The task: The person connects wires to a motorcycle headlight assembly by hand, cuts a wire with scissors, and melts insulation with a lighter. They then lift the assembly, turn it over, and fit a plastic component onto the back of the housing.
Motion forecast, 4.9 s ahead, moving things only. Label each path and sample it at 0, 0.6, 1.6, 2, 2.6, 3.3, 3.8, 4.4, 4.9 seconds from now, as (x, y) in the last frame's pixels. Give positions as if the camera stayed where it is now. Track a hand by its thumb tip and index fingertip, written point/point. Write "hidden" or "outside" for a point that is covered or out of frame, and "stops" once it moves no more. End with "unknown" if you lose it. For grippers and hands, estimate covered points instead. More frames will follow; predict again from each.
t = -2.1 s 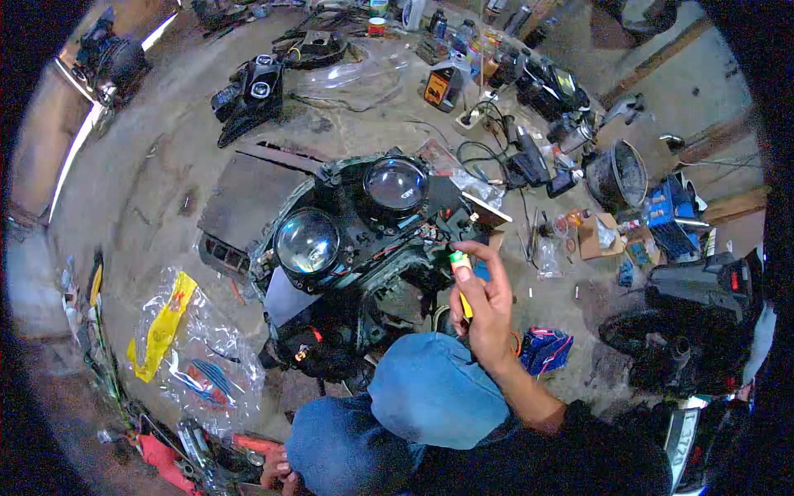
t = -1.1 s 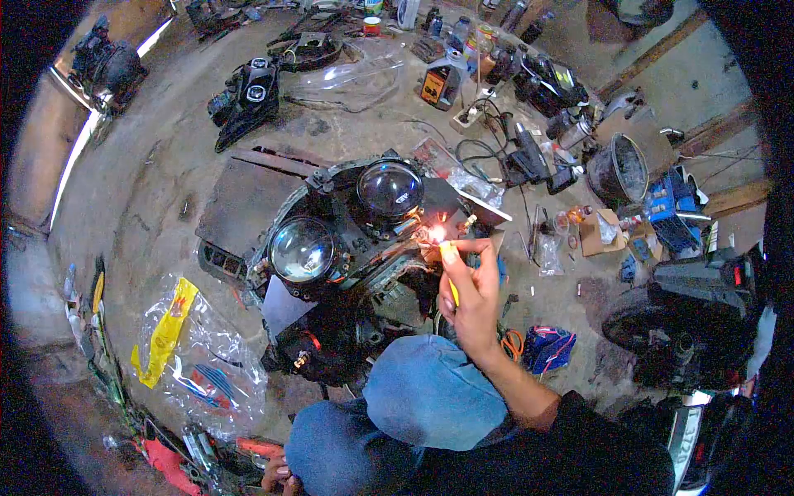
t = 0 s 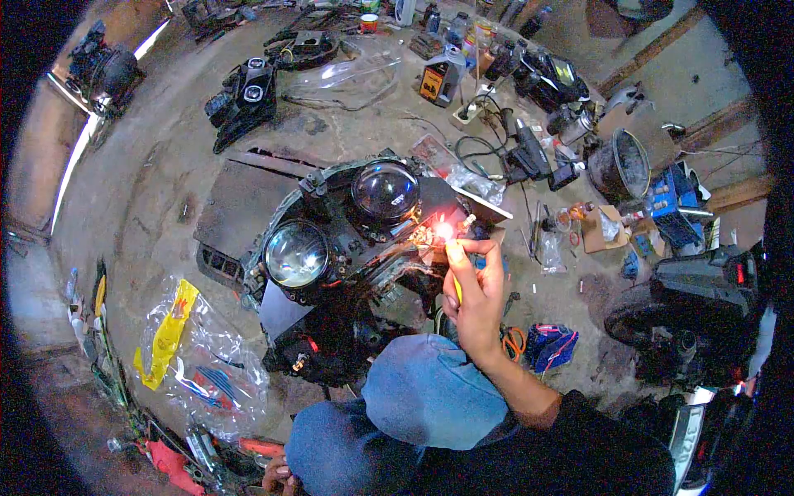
black twin-lens motorcycle headlight assembly: (351, 262) (351, 262) (351, 262) (357, 250) (385, 277) hidden hidden hidden hidden
yellow lighter: (455, 273) (453, 271) (495, 278) stops
left hand: (253, 455)/(249, 433) (259, 453)/(256, 433) (241, 346)/(230, 336) (264, 306)/(275, 308) (222, 371)/(241, 362) unknown
right hand: (455, 249)/(459, 248) (455, 247)/(456, 247) (524, 198)/(518, 185) (441, 184)/(432, 185) (531, 172)/(510, 176) unknown

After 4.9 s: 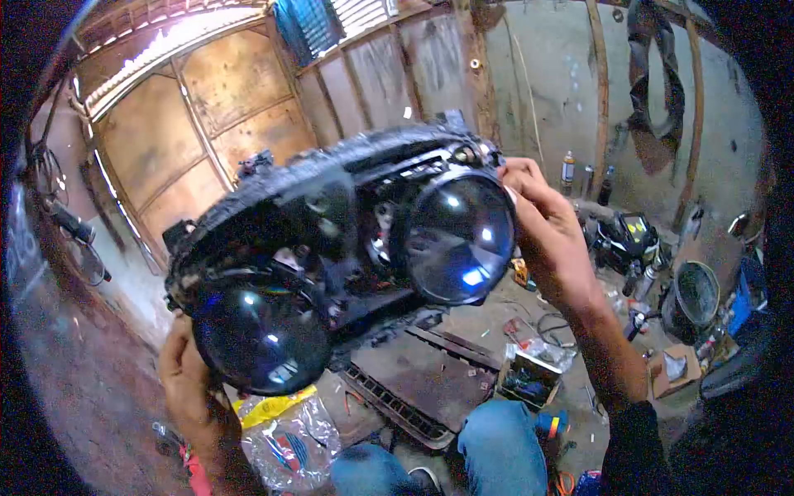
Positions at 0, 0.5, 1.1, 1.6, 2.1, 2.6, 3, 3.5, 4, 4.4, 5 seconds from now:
black twin-lens motorcycle headlight assembly: (341, 248) (384, 324) (385, 341) (387, 357) (388, 352) (384, 353) (386, 351) (381, 346) (381, 352) stops
left hand: (192, 336)/(204, 316) (323, 374)/(339, 363) (416, 384)/(456, 375) (452, 360)/(468, 351) (482, 350)/(469, 335) (349, 402)/(360, 403) (327, 370)/(321, 358) (337, 370)/(339, 356) (342, 383)/(342, 377) (341, 381)/(343, 375) (339, 381)/(336, 374)
right hand: (501, 191)/(489, 204) (412, 211)/(427, 216) (324, 309)/(337, 304) (337, 354)/(340, 348) (312, 365)/(325, 360) (311, 370)/(324, 369) (298, 349)/(306, 356) (461, 297)/(466, 293) (438, 336)/(444, 332) (436, 334)/(444, 335) (433, 330)/(439, 332)

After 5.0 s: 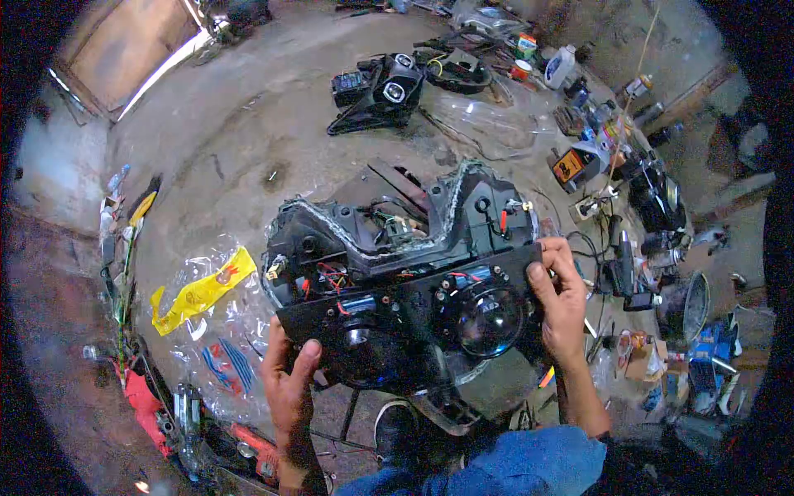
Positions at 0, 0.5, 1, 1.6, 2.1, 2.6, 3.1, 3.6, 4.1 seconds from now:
black twin-lens motorcycle headlight assembly: (409, 288) (404, 270) (403, 289) (397, 289) (398, 291) (362, 303) (361, 304) (362, 303) (400, 293)
left hand: (310, 344)/(300, 313) (299, 354)/(280, 313) (326, 359)/(308, 328) (326, 364)/(310, 324) (327, 370)/(260, 297) (328, 368)/(276, 300) (325, 371)/(279, 299) (333, 371)/(279, 299) (331, 374)/(273, 298)
right hand: (526, 270)/(528, 272) (556, 283)/(544, 260) (521, 317)/(524, 272) (526, 311)/(524, 275) (544, 311)/(575, 245) (425, 300)/(407, 279) (403, 295)/(399, 281) (409, 297)/(400, 281) (556, 302)/(560, 260)

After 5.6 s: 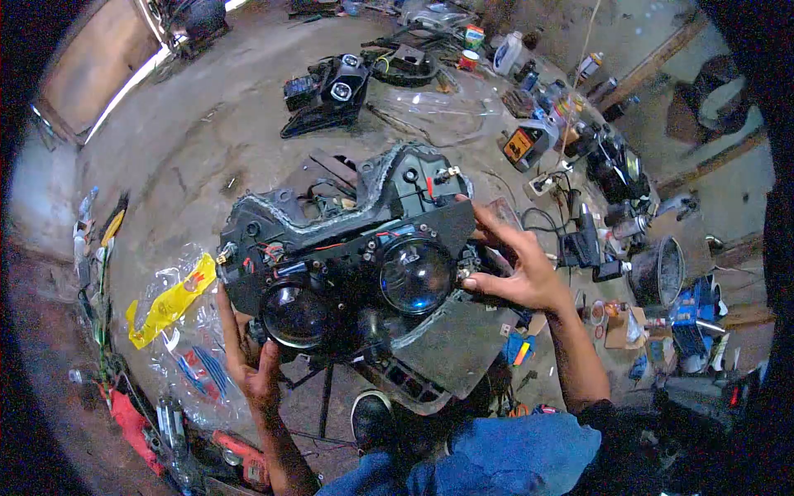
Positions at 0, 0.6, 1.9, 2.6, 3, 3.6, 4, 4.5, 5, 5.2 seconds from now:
black twin-lens motorcycle headlight assembly: (350, 254) (328, 266) (343, 257) (340, 255) (322, 269) (345, 267) (348, 271) (345, 265) (349, 269) (345, 263)
left hand: (274, 340)/(218, 290) (279, 343)/(213, 287) (268, 335)/(243, 296) (271, 329)/(244, 295) (246, 291)/(222, 253) (330, 261)/(324, 178) (332, 262)/(329, 168) (336, 257)/(333, 174) (338, 268)/(331, 173) (338, 266)/(333, 170)
right hand: (467, 289)/(468, 201) (465, 276)/(478, 205) (461, 261)/(471, 223) (459, 265)/(468, 222) (441, 215)/(439, 155) (366, 238)/(340, 195) (366, 240)/(333, 194) (362, 245)/(332, 194) (359, 253)/(324, 193) (356, 245)/(331, 195)

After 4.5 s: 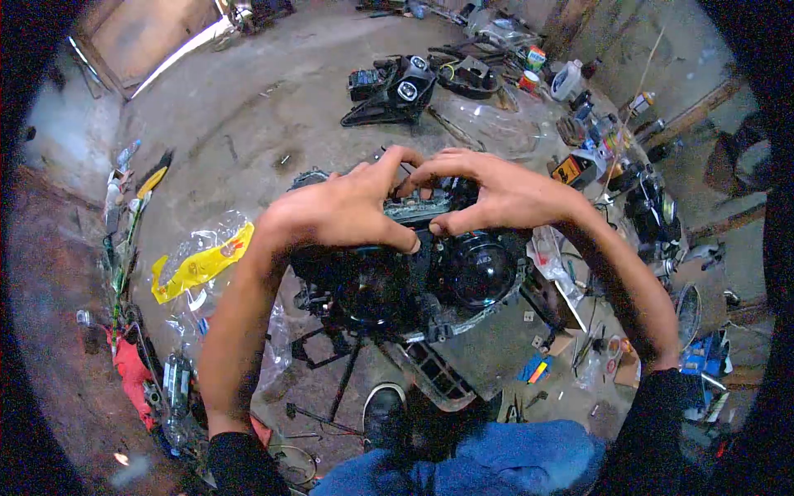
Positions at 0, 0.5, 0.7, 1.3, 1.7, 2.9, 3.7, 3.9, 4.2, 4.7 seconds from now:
black twin-lens motorcycle headlight assembly: (412, 254) (413, 255) (410, 249) (406, 239) stops
small square metal clip: (528, 316) (528, 316) (528, 316) (528, 316) (528, 316) (543, 289) (532, 286) (534, 292) (525, 286) (509, 272)
left hand: (413, 244)/(416, 168) (415, 254)/(417, 167) (415, 252)/(419, 164) (248, 388)/(244, 359) (322, 456)/(331, 444) (412, 425)/(438, 408) (519, 348)/(522, 291) (521, 348)/(525, 291) (522, 345)/(522, 291) (515, 337)/(512, 282)
right hand: (440, 237)/(414, 186) (437, 243)/(406, 183) (433, 236)/(413, 186) (609, 403)/(595, 391) (564, 434)/(546, 425) (559, 294)/(553, 280) (553, 290)/(546, 277) (554, 297)/(548, 283) (545, 296)/(539, 284) (534, 279)/(535, 265)

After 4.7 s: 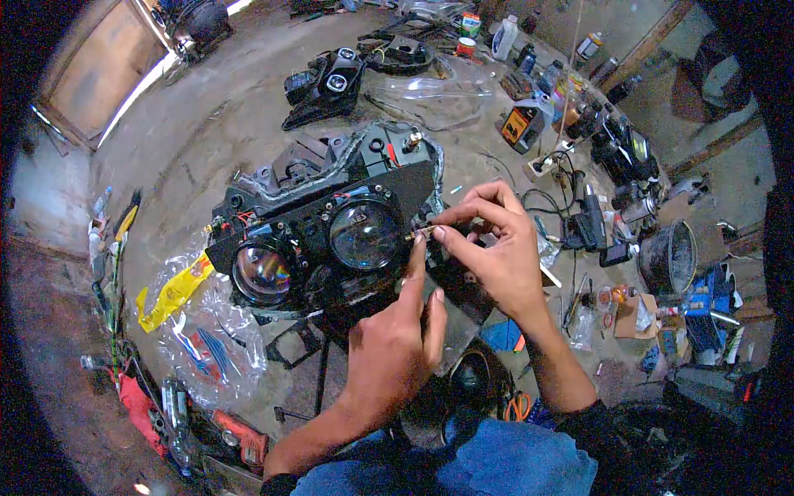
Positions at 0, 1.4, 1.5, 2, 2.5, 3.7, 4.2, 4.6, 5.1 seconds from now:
small square metal clip: (423, 231) (440, 237) (439, 235) (467, 262) (286, 356) (268, 286) stops
left hand: (436, 300)/(415, 238) (453, 309)/(425, 241) (454, 311)/(427, 240) (414, 387)/(430, 373) (268, 378)/(262, 367) (238, 313)/(226, 293) (240, 311)/(225, 292) (240, 313)/(229, 293) (245, 309)/(231, 290)
right hand: (442, 231)/(442, 215) (453, 239)/(442, 226) (452, 243)/(441, 230) (460, 275)/(447, 264) (250, 381)/(235, 363) (253, 313)/(241, 296) (255, 312)/(251, 300) (246, 313)/(247, 307) (252, 322)/(239, 305)

